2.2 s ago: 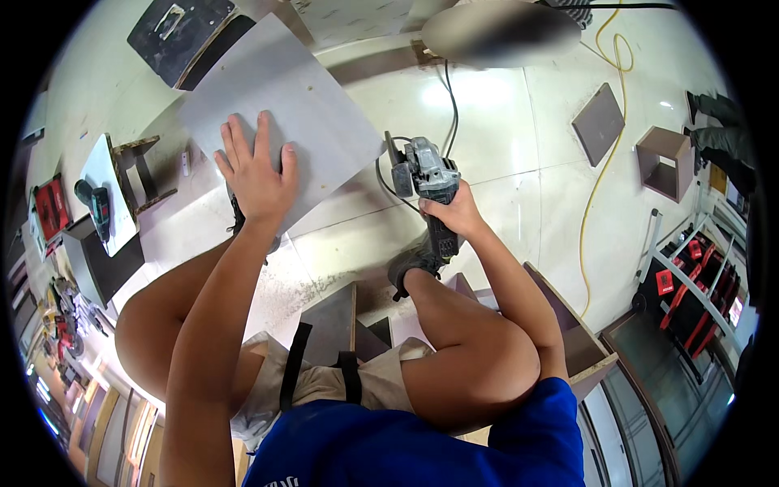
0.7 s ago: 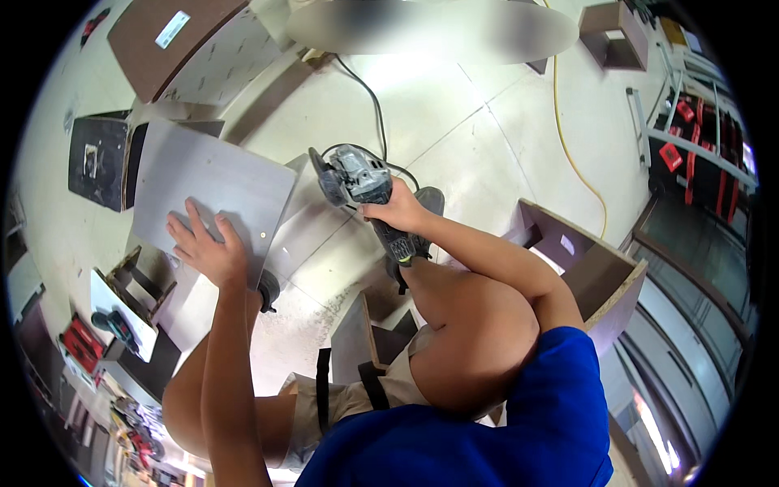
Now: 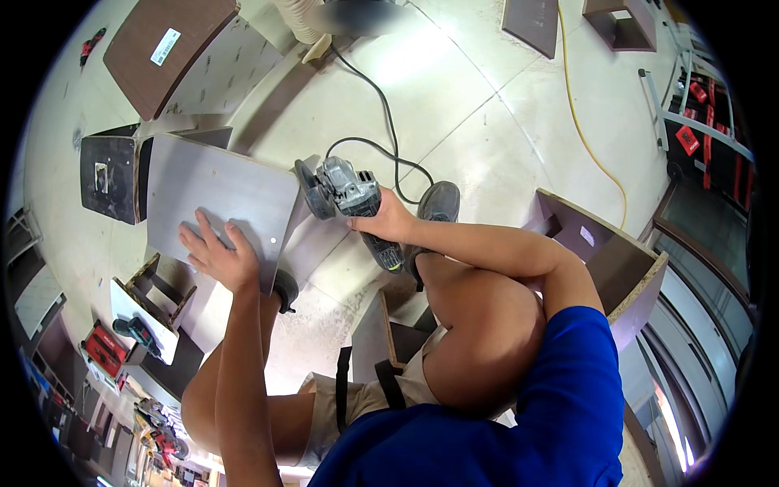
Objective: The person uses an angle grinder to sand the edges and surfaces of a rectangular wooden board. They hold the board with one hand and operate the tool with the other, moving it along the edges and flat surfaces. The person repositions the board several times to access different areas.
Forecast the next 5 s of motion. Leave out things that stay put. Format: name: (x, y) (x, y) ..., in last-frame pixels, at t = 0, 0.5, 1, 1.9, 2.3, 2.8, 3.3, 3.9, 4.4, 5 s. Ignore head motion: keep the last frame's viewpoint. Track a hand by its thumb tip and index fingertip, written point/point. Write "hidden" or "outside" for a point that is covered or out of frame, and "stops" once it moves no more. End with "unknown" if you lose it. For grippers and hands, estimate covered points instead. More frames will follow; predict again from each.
grey and black corded angle grinder: (357, 203) (358, 200) (388, 183) (402, 166) (416, 186) (400, 192) (399, 191) (402, 188) (408, 186) (411, 186)
light grey wooden board stool: (222, 209) (220, 209) (222, 215) (240, 227) (267, 228) (269, 225) stops
left hand: (229, 225)/(198, 212) (229, 226)/(198, 212) (242, 229)/(204, 214) (175, 193)/(164, 207) (225, 162)/(205, 157) (228, 161)/(204, 155) (232, 162)/(205, 154) (235, 160)/(208, 156) stops
right hand: (350, 224)/(351, 203) (355, 225)/(355, 199) (380, 204)/(383, 178) (392, 185)/(394, 171) (405, 205)/(404, 192) (393, 218)/(391, 197) (394, 217)/(392, 200) (395, 209)/(395, 200) (400, 210)/(401, 198) (406, 208)/(406, 196)

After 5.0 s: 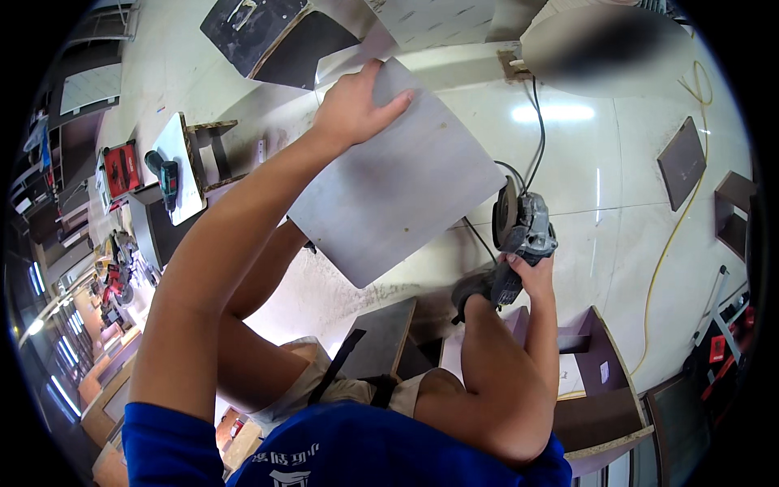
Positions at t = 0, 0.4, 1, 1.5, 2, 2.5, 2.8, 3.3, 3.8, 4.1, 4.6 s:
grey and black corded angle grinder: (526, 237) (530, 231) (528, 236) (522, 241) (514, 230) (517, 244) (524, 241) (535, 228) (538, 223) (518, 242) (507, 241)
left hand: (409, 98)/(377, 67) (408, 99)/(376, 73) (412, 99)/(378, 79) (410, 99)/(379, 65) (404, 92)/(374, 63) (406, 95)/(377, 65) (407, 95)/(376, 66) (408, 95)/(377, 64) (411, 95)/(381, 61) (413, 96)/(381, 63) (396, 88)/(365, 68)
right hand: (510, 253)/(515, 242) (514, 250)/(520, 235) (511, 255)/(519, 238) (501, 255)/(512, 241) (491, 244)/(503, 235) (497, 257)/(507, 242) (509, 251)/(515, 238) (523, 247)/(527, 230) (527, 241)/(532, 227) (501, 257)/(508, 245) (489, 253)/(503, 238)

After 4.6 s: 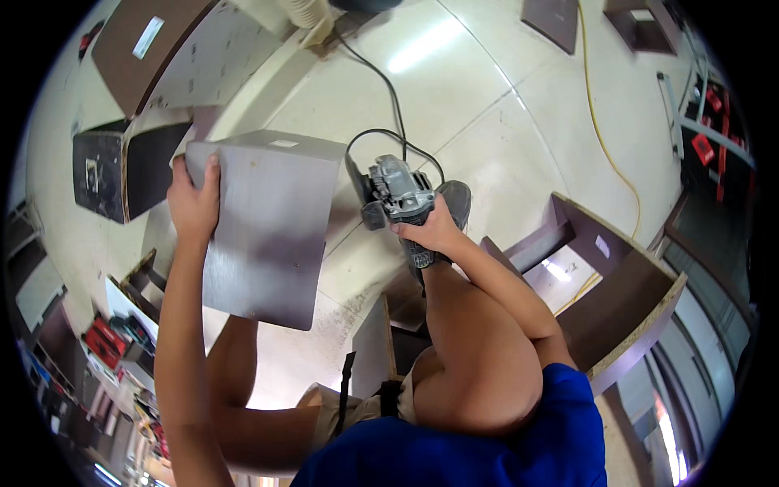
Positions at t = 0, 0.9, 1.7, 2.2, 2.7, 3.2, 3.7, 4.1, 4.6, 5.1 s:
grey and black corded angle grinder: (404, 202) (398, 202) (392, 183) (392, 193) (388, 178) (412, 189) (392, 196) (397, 194) (417, 193) (429, 191)
light grey wooden board stool: (267, 231) (280, 228) (279, 225) (282, 231) (282, 229) (284, 234) (280, 232) (282, 235) (291, 230) (292, 226)
left hand: (215, 155)/(188, 154) (218, 162)/(197, 172) (217, 161)/(198, 171) (221, 163)/(200, 173) (218, 165)/(200, 175) (223, 170)/(205, 171) (220, 171)/(201, 174) (223, 173)/(204, 174) (237, 171)/(211, 169) (240, 168)/(211, 166)
right hand: (394, 225)/(400, 202) (386, 225)/(389, 202) (378, 211)/(382, 186) (376, 216)/(377, 193) (375, 208)/(379, 183) (397, 215)/(398, 188) (384, 220)/(387, 185) (388, 219)/(392, 189) (403, 218)/(406, 196) (419, 213)/(419, 192)

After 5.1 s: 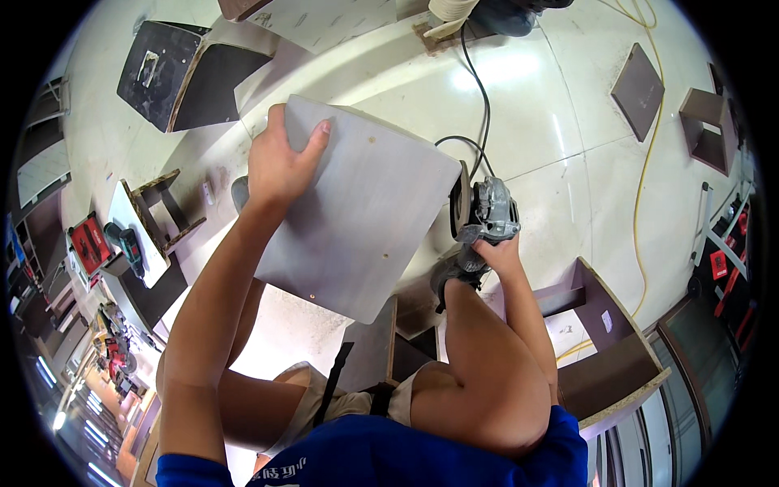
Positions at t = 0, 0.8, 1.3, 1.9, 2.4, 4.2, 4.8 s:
grey and black corded angle grinder: (489, 219) (501, 212) (504, 194) (498, 197) (503, 181) (507, 199) (479, 209)
light grey wooden board stool: (354, 205) (352, 207) (351, 206) (350, 205) (343, 207) (334, 210) (316, 201)
left hand: (325, 125)/(289, 111) (326, 126)/(286, 111) (326, 126)/(288, 111) (324, 125)/(287, 114) (319, 120)/(289, 110) (312, 122)/(282, 112) (304, 118)/(278, 111)
right hand: (473, 235)/(479, 216) (491, 232)/(492, 213) (501, 225)/(502, 205) (488, 229)/(493, 195) (504, 210)/(504, 183) (507, 230)/(507, 190) (479, 237)/(479, 214)

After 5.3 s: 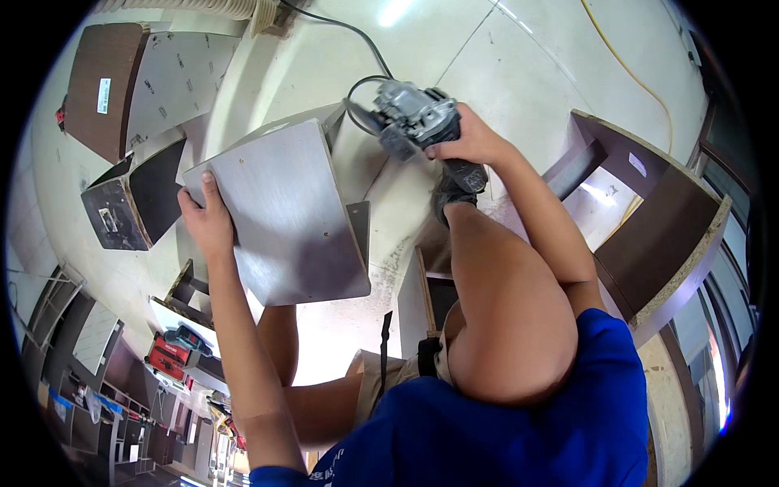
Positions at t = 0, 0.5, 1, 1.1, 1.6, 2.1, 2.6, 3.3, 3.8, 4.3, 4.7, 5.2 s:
grey and black corded angle grinder: (426, 127) (469, 114) (482, 117) (479, 114) (460, 117) (437, 128) (408, 140) (420, 127) (434, 128) (439, 131) (440, 119) (444, 118)
light grey wooden board stool: (278, 215) (252, 209) (286, 222) (282, 219) (278, 189) (240, 196) (262, 213) (293, 202) (296, 195) (297, 193) stops
left hand: (206, 173)/(193, 185) (183, 239)/(202, 220) (381, 279)/(365, 245) (334, 240)/(314, 199) (258, 143)/(224, 121) (174, 148)/(182, 170) (191, 195)/(210, 209) (209, 186)/(219, 199) (208, 183)/(226, 208) (209, 184)/(221, 202) (214, 181)/(218, 196) (212, 181)/(216, 196)
right hand: (431, 150)/(427, 128) (460, 140)/(458, 123) (473, 143)/(470, 128) (472, 142)/(469, 129) (458, 146)/(455, 130) (440, 158)/(437, 138) (421, 171)/(413, 143) (419, 157)/(422, 140) (432, 152)/(428, 138) (435, 157)/(433, 134) (439, 149)/(437, 125) (442, 146)/(438, 120)

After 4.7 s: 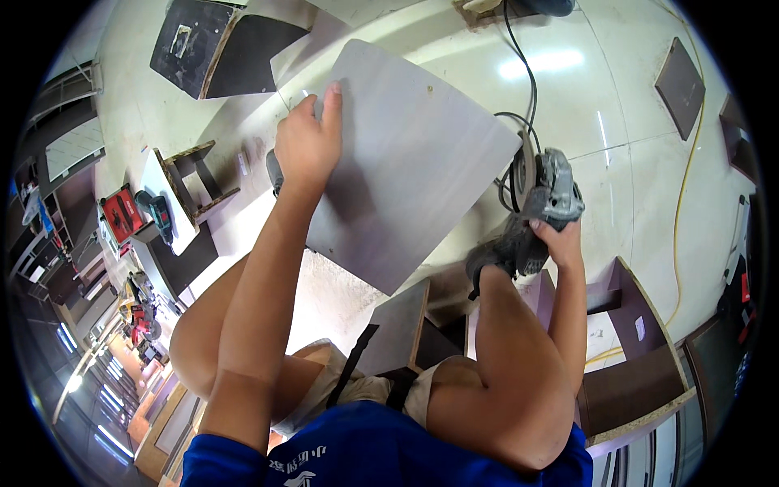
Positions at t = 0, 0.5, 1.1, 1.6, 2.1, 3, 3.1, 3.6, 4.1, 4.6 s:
grey and black corded angle grinder: (549, 200) (552, 201) (565, 193) (571, 185) (570, 190) (541, 188) (541, 194) (542, 192) (545, 189) (544, 200)
light grey wooden board stool: (403, 162) (404, 161) (404, 161) (404, 161) (401, 161) (387, 172) (390, 175) (413, 188) (421, 190) (424, 191)
left hand: (339, 88)/(316, 104) (340, 87)/(315, 103) (341, 87)/(316, 102) (341, 86)/(320, 107) (341, 88)/(315, 102) (323, 110)/(330, 122) (324, 116)/(331, 125) (333, 134)/(344, 155) (344, 138)/(349, 160) (343, 139)/(347, 162)
right hand: (533, 221)/(541, 201) (536, 220)/(544, 198) (549, 222)/(558, 194) (558, 214)/(564, 185) (559, 215)/(567, 183) (529, 213)/(534, 194) (531, 218)/(537, 196) (526, 214)/(535, 195) (528, 212)/(537, 190) (524, 217)/(534, 194)

